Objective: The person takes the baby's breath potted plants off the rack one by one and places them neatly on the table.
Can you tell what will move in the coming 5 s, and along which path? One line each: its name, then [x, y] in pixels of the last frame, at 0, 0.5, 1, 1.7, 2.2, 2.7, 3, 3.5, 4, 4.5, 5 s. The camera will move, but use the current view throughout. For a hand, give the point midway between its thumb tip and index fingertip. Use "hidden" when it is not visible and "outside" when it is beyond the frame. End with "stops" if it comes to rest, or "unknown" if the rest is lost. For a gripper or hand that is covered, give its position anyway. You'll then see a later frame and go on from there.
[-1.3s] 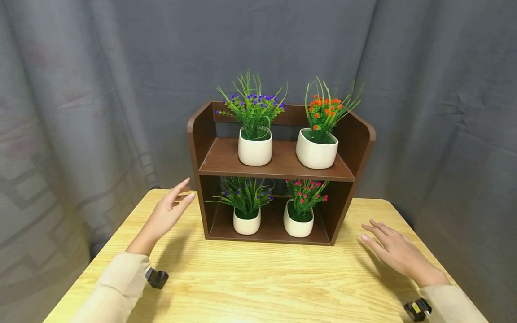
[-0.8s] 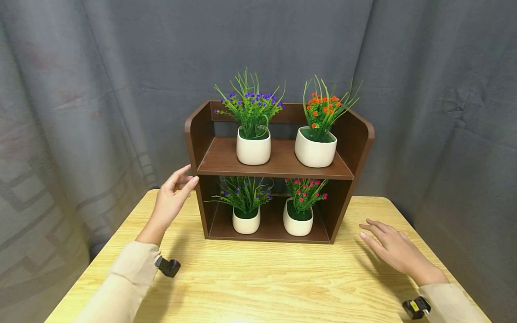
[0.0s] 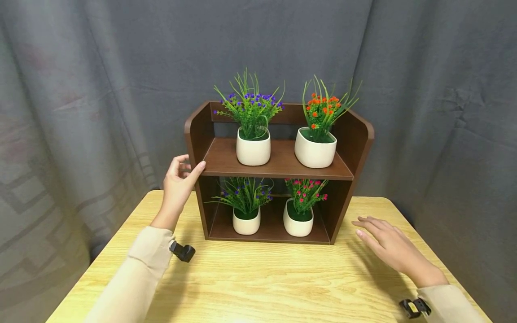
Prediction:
right hand: [361, 230] [358, 221] [349, 208] [342, 188] [340, 170] [338, 154] [335, 146] [333, 137] [329, 133] [324, 134] [313, 139]

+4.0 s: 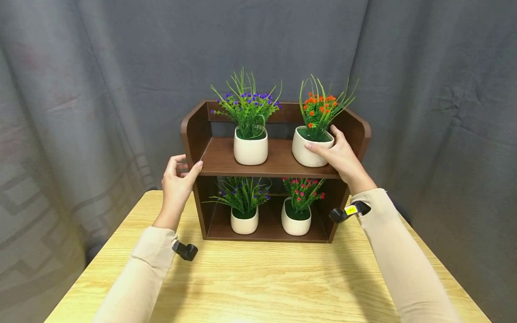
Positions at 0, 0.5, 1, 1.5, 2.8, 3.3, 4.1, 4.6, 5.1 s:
orange-flowered plant in white pot: [314, 135] [314, 135] [313, 136] [314, 137] [325, 149] [334, 157] [357, 178] [377, 195] [386, 209]
right hand: [326, 132] [321, 133] [310, 138] [311, 140] [330, 152] [336, 163] [361, 189] [381, 207] [392, 224]

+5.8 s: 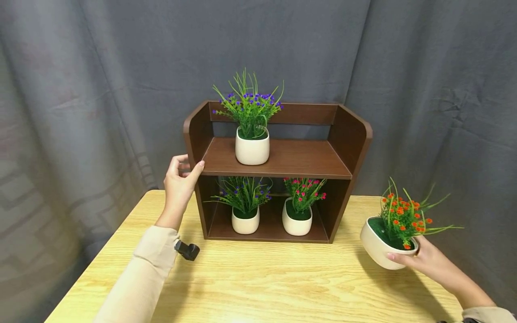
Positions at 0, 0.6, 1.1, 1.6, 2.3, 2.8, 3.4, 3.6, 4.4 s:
orange-flowered plant in white pot: [394, 232] [402, 243] [406, 246] stops
right hand: [401, 242] [410, 250] [412, 255] [413, 255] [420, 257] [427, 243] [432, 232] [434, 224] [420, 203]

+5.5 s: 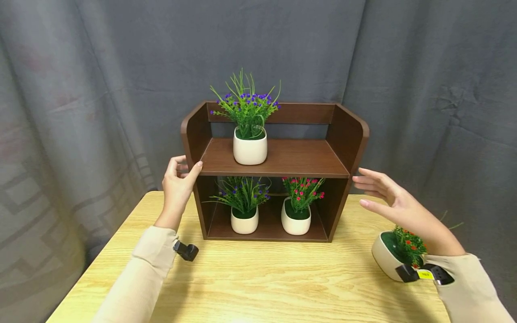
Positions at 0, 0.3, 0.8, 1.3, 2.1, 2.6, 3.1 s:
right hand: [366, 187] [352, 183] [329, 173] [310, 162] [281, 143] [270, 139] [263, 136]

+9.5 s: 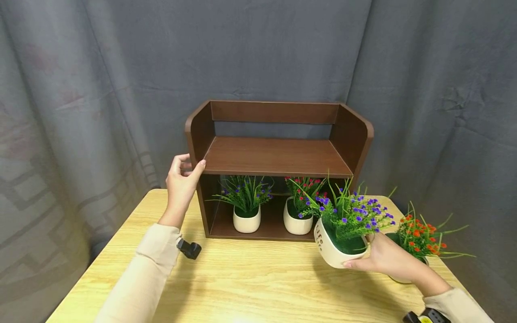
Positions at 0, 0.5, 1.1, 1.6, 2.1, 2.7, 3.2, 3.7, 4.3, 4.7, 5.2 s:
purple-flowered plant in white pot: [345, 232] [354, 242] [354, 249] stops
right hand: [349, 249] [362, 260] [364, 266] [363, 268] [360, 257] [366, 271] [370, 251] [382, 233] [381, 205] [373, 188] [368, 171]

